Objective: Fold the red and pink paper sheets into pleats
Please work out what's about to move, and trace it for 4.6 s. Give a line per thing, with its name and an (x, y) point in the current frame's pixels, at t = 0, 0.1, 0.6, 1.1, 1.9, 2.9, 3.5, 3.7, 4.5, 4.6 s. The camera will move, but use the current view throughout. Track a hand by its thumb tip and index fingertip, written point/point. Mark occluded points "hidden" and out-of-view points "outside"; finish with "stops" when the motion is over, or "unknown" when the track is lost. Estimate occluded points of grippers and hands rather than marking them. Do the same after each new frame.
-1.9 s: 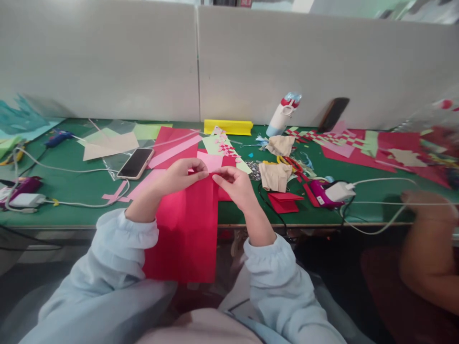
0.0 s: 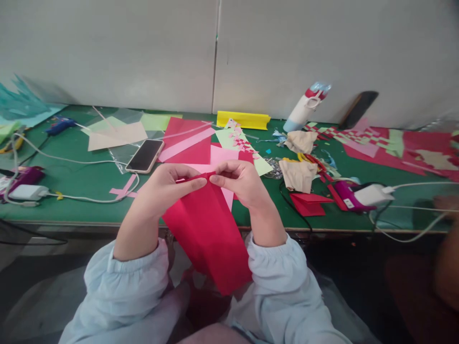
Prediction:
large creased red paper sheet: (207, 231) (207, 232) (203, 235) (203, 233) (201, 233) (200, 233) (199, 232) stops
left hand: (207, 180)/(201, 187) (207, 180)/(200, 186) (203, 178)/(198, 183) (204, 183)/(195, 188) (201, 186)/(186, 190) (198, 186)/(185, 191) (195, 184)/(190, 187) (195, 183)/(189, 186) (189, 180)/(186, 181) (189, 180)/(186, 181)
right hand: (208, 181)/(212, 176) (207, 180)/(211, 176) (205, 180)/(208, 176) (202, 184)/(206, 179) (202, 187)/(205, 184) (201, 189)/(204, 185) (202, 193)/(203, 188) stops

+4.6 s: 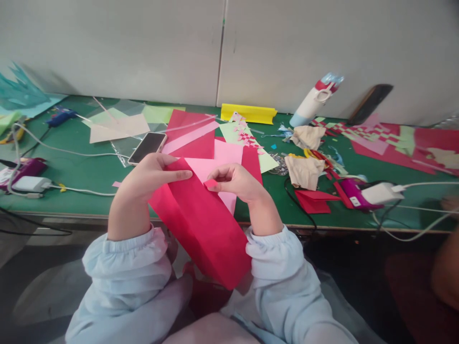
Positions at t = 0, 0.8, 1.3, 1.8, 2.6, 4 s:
large creased red paper sheet: (202, 226) (200, 223) (199, 221) (197, 218) (193, 207) (191, 207)
narrow red paper strip: hidden (212, 191) (228, 190) (222, 198) (228, 185) (224, 195)
left hand: (194, 175)/(191, 175) (190, 172)/(186, 172) (187, 170)/(184, 170) (181, 163)/(178, 167) (168, 159)/(165, 160) (164, 157)/(160, 157)

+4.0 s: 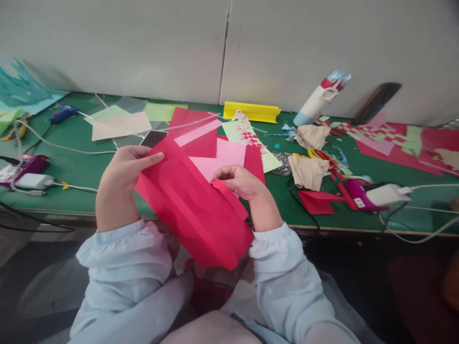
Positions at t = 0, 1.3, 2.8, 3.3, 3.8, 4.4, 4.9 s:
large creased red paper sheet: (194, 206) (192, 202) (192, 197) (189, 193) (202, 169) (203, 152) (202, 149)
narrow red paper strip: (227, 195) (228, 197) (244, 191) (233, 182) (238, 167) (222, 178) (233, 175)
left hand: (167, 155)/(163, 155) (162, 155)/(159, 153) (153, 154)/(151, 153) (149, 143)/(145, 144) unknown
right hand: (214, 186)/(212, 181) (217, 189)/(216, 185) (225, 191)/(224, 189) (217, 182)/(217, 180) (223, 159)/(223, 157) (213, 162)/(214, 161) (212, 163)/(216, 163)

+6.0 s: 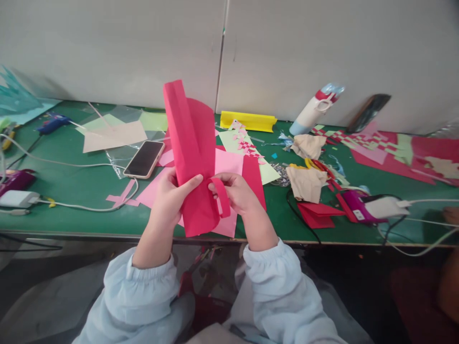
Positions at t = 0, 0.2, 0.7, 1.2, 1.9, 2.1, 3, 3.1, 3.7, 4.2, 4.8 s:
large creased red paper sheet: (194, 158) (199, 155) (196, 153) (192, 151) (200, 144) (197, 144) (173, 140) (173, 140) (176, 140) (190, 145) (196, 135)
narrow red paper strip: (223, 197) (225, 192) (223, 196) (232, 197) (225, 198) (236, 200) (209, 173) (208, 172) (213, 171) (217, 167) (223, 167)
left hand: (204, 176)/(195, 171) (207, 181)/(198, 172) (205, 177)/(196, 171) (201, 175)/(193, 169) (206, 181)/(197, 168) (205, 179)/(195, 168) (182, 168)/(170, 160) (182, 168)/(170, 160) (185, 170)/(173, 161) (197, 175)/(186, 163) (206, 177)/(197, 165)
right hand: (208, 188)/(210, 183) (209, 184)/(211, 180) (210, 186)/(213, 181) (209, 189)/(212, 183) (212, 186)/(214, 181) (212, 186)/(215, 182) (262, 152)/(233, 147) (258, 154)/(236, 155) (243, 167)/(247, 178) (225, 168)/(225, 167) (210, 187)/(214, 183)

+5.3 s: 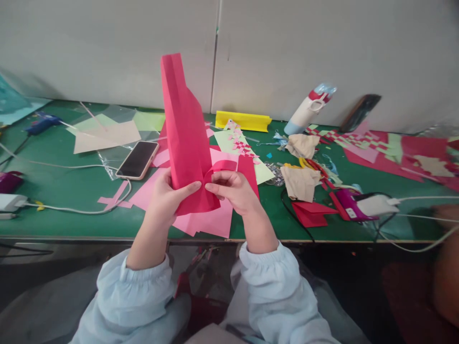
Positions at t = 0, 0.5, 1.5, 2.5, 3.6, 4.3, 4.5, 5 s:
large creased red paper sheet: (187, 139) (185, 136) (181, 134) (178, 133) (178, 135) (178, 137) (177, 142) (197, 165)
narrow red paper strip: (223, 164) (222, 168) (221, 151) (232, 158) (235, 164) (238, 159) (239, 157) (232, 163)
left hand: (203, 182)/(192, 169) (203, 180)/(193, 170) (200, 178)/(190, 168) (203, 182)/(191, 168) (203, 186)/(190, 164) (202, 184)/(187, 162) (198, 183)/(183, 164) (195, 188)/(185, 172)
right hand: (204, 185)/(210, 185) (204, 184)/(210, 185) (204, 193)/(210, 188) (205, 193)/(210, 189) (206, 193)/(211, 188) (210, 193)/(214, 188) (212, 189)/(217, 185) (213, 185)/(215, 185)

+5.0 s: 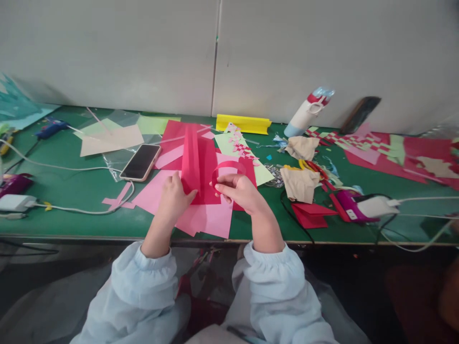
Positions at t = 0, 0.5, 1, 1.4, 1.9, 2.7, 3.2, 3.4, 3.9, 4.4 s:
narrow red paper strip: (231, 164) (207, 176) (186, 185) (178, 183) (210, 222) (207, 211) (209, 201) (214, 192) (224, 182) (224, 181)
left hand: (196, 189)/(186, 174) (200, 179)/(200, 184) (168, 166)/(172, 171) (173, 170)/(169, 167) (210, 207)/(204, 208) (211, 190)/(207, 200) (216, 200)/(210, 206) (217, 201)/(212, 209) stops
right hand: (213, 186)/(214, 186) (209, 203)/(206, 200) (219, 202)/(216, 200) (223, 198)/(216, 199) (211, 186)/(213, 182) (208, 183)/(210, 175) (211, 178)/(215, 173) (219, 171)/(223, 167) (232, 164)/(237, 162) (233, 164)/(238, 162)

